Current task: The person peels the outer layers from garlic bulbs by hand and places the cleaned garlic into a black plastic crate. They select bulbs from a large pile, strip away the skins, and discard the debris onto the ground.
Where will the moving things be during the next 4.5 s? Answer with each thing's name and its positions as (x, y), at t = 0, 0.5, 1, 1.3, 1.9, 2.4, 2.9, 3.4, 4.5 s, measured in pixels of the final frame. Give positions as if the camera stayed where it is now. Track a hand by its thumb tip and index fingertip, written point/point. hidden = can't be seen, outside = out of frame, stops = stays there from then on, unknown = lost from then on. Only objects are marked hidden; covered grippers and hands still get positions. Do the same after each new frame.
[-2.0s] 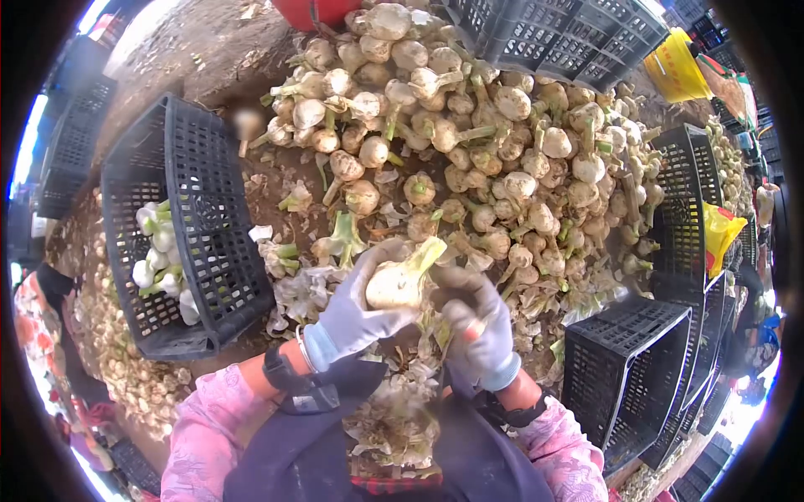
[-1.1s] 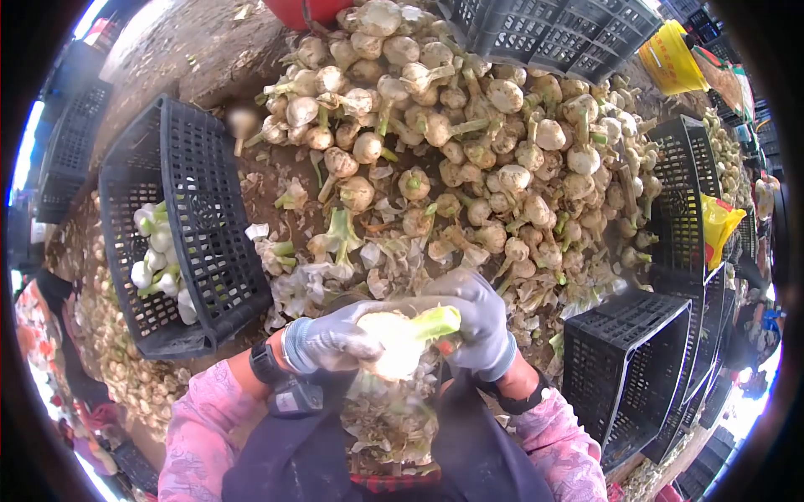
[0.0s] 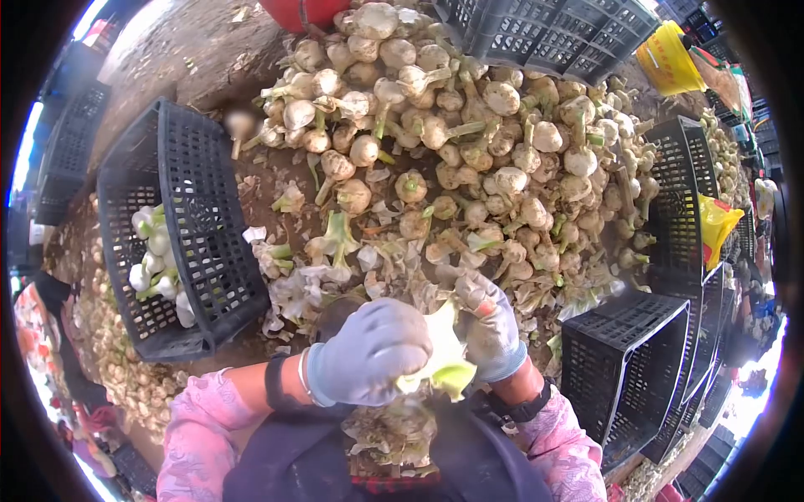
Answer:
garlic bulb with thick stalk: (433, 345) (442, 294) (430, 312) (462, 278) (128, 261) (135, 276) stops
garlic bulb with long pale stalk: (413, 225) (413, 225) (413, 225) (413, 225) (413, 225) (377, 272) (373, 283) (381, 311) (385, 313)
left hand: (414, 378)/(424, 362) (407, 337)/(412, 302) (404, 349)/(412, 333) (336, 303)/(336, 281) (150, 257)/(106, 236) (395, 303)/(376, 232) (393, 313)/(375, 243) (380, 332)/(405, 286) (383, 328)/(403, 296)
right hand: (465, 276)/(443, 271) (483, 269)/(477, 260) (460, 286)/(459, 275) (509, 251)/(496, 265) (420, 229)/(437, 210) (422, 260)/(407, 242) (399, 291)/(391, 271) (433, 276)/(431, 260) (416, 309)/(408, 289)

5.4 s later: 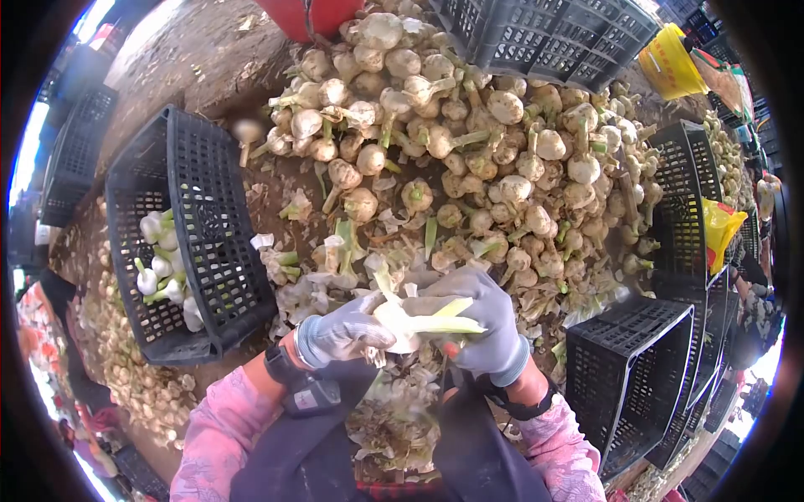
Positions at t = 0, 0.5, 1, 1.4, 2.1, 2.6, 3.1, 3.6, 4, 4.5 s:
garlic bulb with long pale stalk: (397, 326) (419, 335) (436, 304) (432, 317) (455, 316) (435, 292) (426, 297) (426, 304) (428, 322) (421, 306)
left hand: (381, 341)/(417, 300) (421, 367)/(420, 302) (410, 331)/(414, 280) (414, 338)/(408, 318) (366, 298)/(386, 292) (402, 326)/(397, 288) (391, 308)/(390, 295) (397, 318)/(401, 290) (350, 270)/(349, 264) (338, 277)/(343, 267)
right hand: (436, 339)/(418, 312) (464, 280)/(463, 261) (450, 334)/(423, 275) (419, 354)/(431, 284) (484, 306)/(438, 284) (478, 306)/(431, 266) (455, 314)/(423, 269) (439, 308)/(412, 283) (448, 331)/(405, 291) (441, 307)/(396, 282)

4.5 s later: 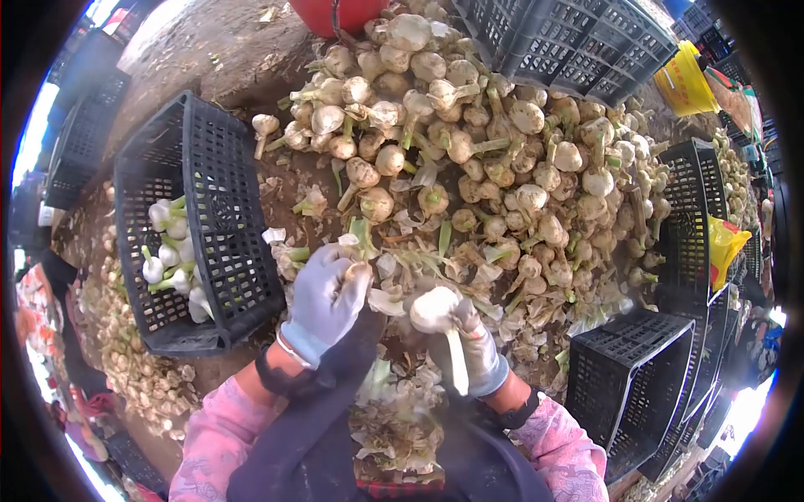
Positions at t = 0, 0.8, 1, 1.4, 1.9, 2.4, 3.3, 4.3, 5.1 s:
garlic bulb with long pale stalk: (433, 309) (199, 299) stops
garlic bulb with green stalk: (432, 200) (398, 240) (376, 284) (392, 298) (416, 343) (449, 301) (141, 233) hidden hidden
large garlic bulb with short stalk: (376, 203) (376, 203) (376, 203) (376, 203) (376, 203) (376, 203) (376, 203) (375, 300) (395, 292)
left hand: (358, 277)/(364, 267) (372, 290)/(351, 214) (404, 321)/(384, 229) (424, 328)/(399, 240) (420, 356)/(436, 315) (415, 334)/(419, 317) (183, 251)/(146, 222) (397, 332)/(378, 243) (423, 332)/(402, 242)
right hand: (463, 312)/(416, 285) (439, 241)/(438, 228) (439, 270)/(424, 244) (419, 299)/(412, 277) (439, 294)/(436, 254) (496, 293)/(469, 281) (376, 251)/(362, 227) (396, 299)/(389, 273) (431, 299)/(424, 278)

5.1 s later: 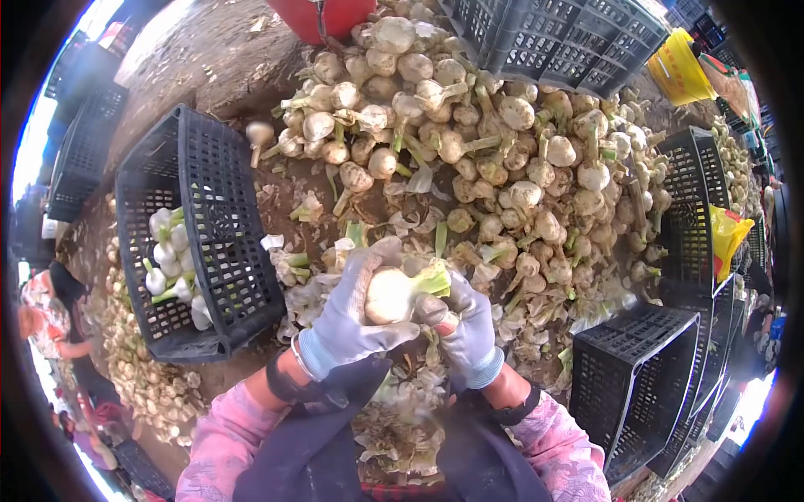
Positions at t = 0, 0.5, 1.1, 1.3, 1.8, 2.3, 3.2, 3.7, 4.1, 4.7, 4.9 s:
large garlic bulb with short stalk: (389, 295) (388, 313) (412, 319) (398, 335) (430, 302) (423, 323) (418, 312) (429, 312) (312, 276) hidden hidden
round garlic bulb with green stalk: (382, 163) (382, 163) (382, 163) (382, 163) (382, 163) (382, 163) (382, 163) (382, 163) (382, 163) (377, 192) (320, 262)
left hand: (413, 334)/(389, 244) (379, 321)/(404, 266) (417, 364)/(419, 274) (402, 372)/(415, 278) (406, 331)/(412, 276) (357, 266)/(366, 263) (387, 305)/(379, 293) (290, 243)/(311, 236) (300, 272)/(301, 243) (294, 270)/(284, 232) (340, 289)/(311, 225)
right hand: (418, 301)/(412, 279) (423, 308)/(422, 283) (464, 275)/(441, 274) (497, 263)/(489, 246) (439, 325)/(439, 277) (441, 349)/(425, 288) (411, 341)/(425, 290) (473, 309)/(418, 281) (378, 283)/(369, 235) (384, 189)/(377, 180) (356, 258)/(333, 254)

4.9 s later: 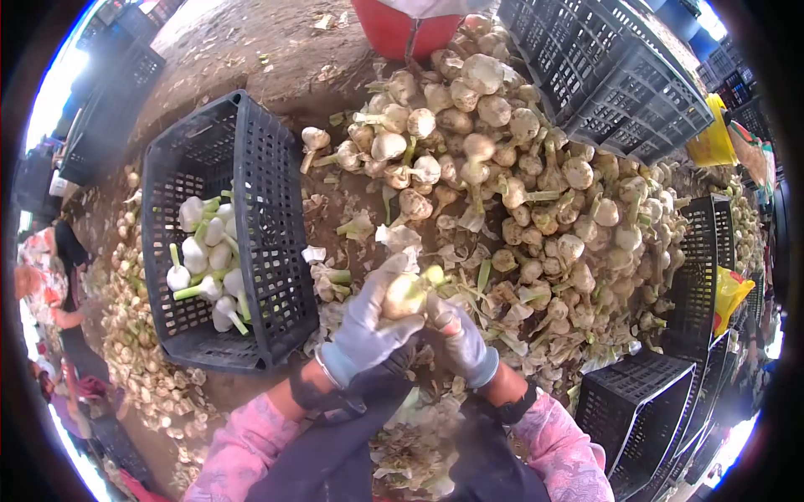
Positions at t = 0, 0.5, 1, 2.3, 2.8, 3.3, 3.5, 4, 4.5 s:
round garlic bulb with green stalk: (404, 297) (454, 313) (490, 365) (470, 323) (471, 328) (474, 318) (468, 320) (395, 323) hidden
garlic bulb with long green stalk: (513, 192) (513, 192) (513, 192) (513, 192) (513, 192) (513, 192) (513, 192) (513, 192) (501, 220)
left hand: (416, 324)/(398, 259) (472, 341)/(462, 279) (490, 366)/(502, 341) (484, 368)/(474, 283) (445, 347)/(448, 324) (438, 334)/(433, 328) (426, 312)/(425, 310) (373, 282)/(408, 268) (395, 280)/(391, 251)
right hand: (446, 301)/(412, 289) (478, 319)/(472, 302) (529, 316)/(539, 288) (527, 324)/(494, 308) (508, 314)/(488, 302) (485, 350)/(493, 326) (488, 354)/(493, 327) (472, 328)/(478, 280) (528, 234)/(517, 216)

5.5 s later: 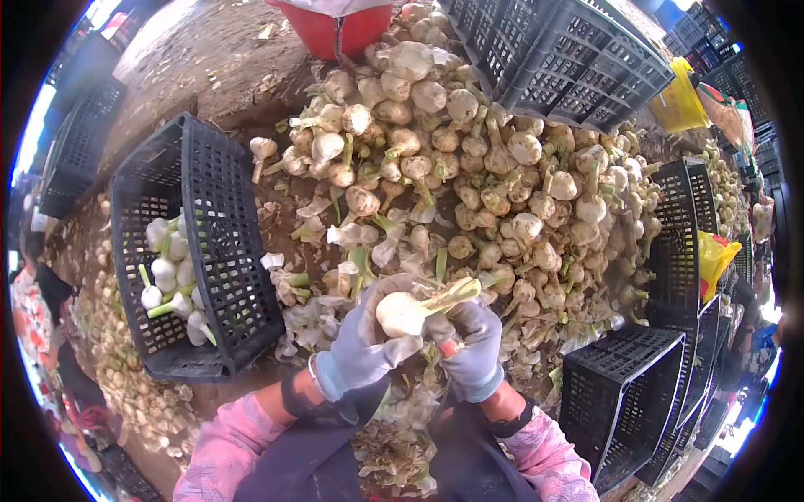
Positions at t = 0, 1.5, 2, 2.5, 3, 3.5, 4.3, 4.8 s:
garlic bulb with long green stalk: (401, 314) (417, 312) (423, 318) (428, 316) (429, 322) (467, 316) (435, 323) (379, 271)
left hand: (418, 339)/(408, 285) (417, 339)/(417, 288) (391, 306)/(397, 302) (403, 333)/(397, 331) (397, 330)/(404, 327) (354, 344)/(380, 336) (387, 318)/(385, 324) (352, 292)/(340, 269)
right hand: (426, 322)/(427, 310) (444, 330)/(426, 281) (418, 338)/(431, 282) (427, 343)/(436, 281) (433, 342)/(432, 296) (504, 324)/(467, 271) (450, 329)/(423, 297) (422, 303)/(378, 273)

